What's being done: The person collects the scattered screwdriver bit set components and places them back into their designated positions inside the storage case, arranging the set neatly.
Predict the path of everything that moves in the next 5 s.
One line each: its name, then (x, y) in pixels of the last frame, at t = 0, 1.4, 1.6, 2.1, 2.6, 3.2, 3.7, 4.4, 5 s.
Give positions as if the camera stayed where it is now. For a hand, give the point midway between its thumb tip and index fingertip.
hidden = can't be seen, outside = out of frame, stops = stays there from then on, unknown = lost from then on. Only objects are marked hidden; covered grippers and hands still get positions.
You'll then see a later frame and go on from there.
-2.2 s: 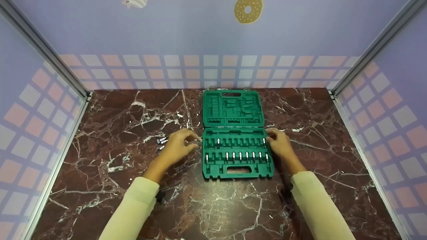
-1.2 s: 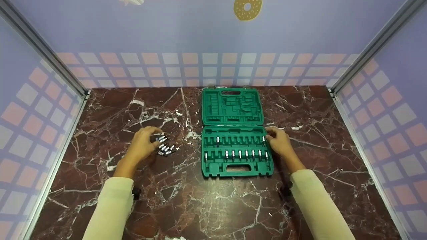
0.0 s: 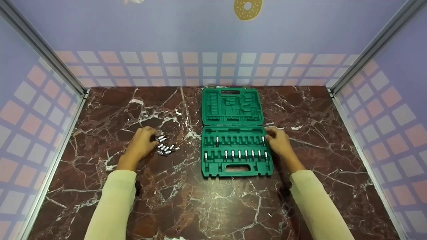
silver socket bit with black tip: (155, 138) (156, 138) (158, 138) (166, 136) (180, 137) (200, 140) (214, 144) (219, 150) (220, 153)
left hand: (156, 137) (153, 137) (156, 135) (165, 133) (179, 135) (200, 138) (212, 143) (219, 149) (219, 149)

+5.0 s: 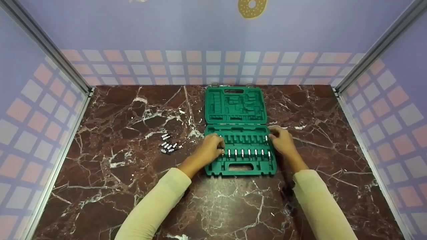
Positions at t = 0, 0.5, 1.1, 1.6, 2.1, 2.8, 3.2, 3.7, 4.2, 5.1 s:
silver socket bit with black tip: (164, 151) (164, 151) (164, 151) (164, 151) (164, 151) (164, 151) (163, 151) (164, 152) (166, 152) (185, 146)
left hand: (222, 147) (222, 147) (221, 145) (211, 142) (191, 143) (169, 150) (164, 151) (164, 150) (165, 151) (185, 142)

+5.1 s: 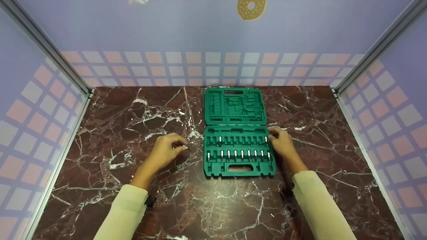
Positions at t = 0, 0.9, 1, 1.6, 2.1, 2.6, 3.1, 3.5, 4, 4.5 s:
silver socket bit with black tip: (185, 147) (214, 151) (215, 151) (216, 153) stops
left hand: (185, 144) (213, 149) (213, 149) (216, 151) (216, 147) (216, 147) (214, 144) (202, 138) (180, 133) (164, 131)

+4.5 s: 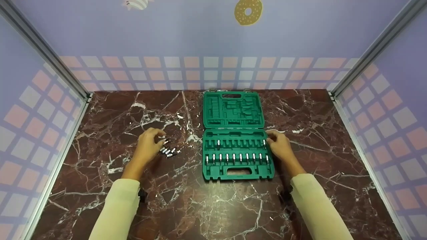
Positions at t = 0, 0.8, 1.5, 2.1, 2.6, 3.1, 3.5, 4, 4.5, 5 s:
silver socket bit with black tip: (163, 140) (163, 140) (163, 140) (163, 137) (170, 136) (184, 135) (198, 135) (219, 138) (238, 137) (252, 138)
left hand: (162, 135) (161, 136) (161, 137) (161, 135) (168, 133) (183, 132) (197, 131) (218, 135) (238, 135) (251, 135)

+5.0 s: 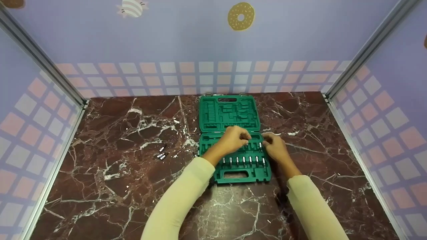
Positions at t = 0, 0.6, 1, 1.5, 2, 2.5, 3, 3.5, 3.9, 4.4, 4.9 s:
silver socket bit with black tip: (248, 141) (255, 143) stops
left hand: (247, 138) (254, 139) (255, 139) (254, 138) (253, 138) (252, 136) (240, 134) (217, 133) (200, 134) (181, 137) (164, 139)

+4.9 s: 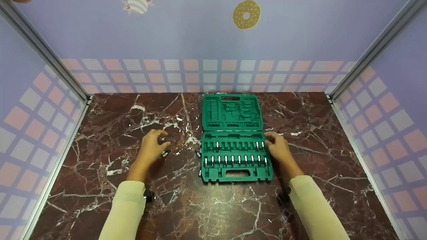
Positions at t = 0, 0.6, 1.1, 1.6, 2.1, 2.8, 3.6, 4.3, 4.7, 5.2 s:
silver socket bit with black tip: hidden (164, 144) (163, 145) (163, 144) (169, 141) (190, 137) (217, 136) (237, 137) (244, 139) (252, 143)
left hand: (167, 136) (163, 141) (162, 142) (162, 141) (169, 140) (190, 136) (216, 133) (238, 135) (244, 137) (249, 139)

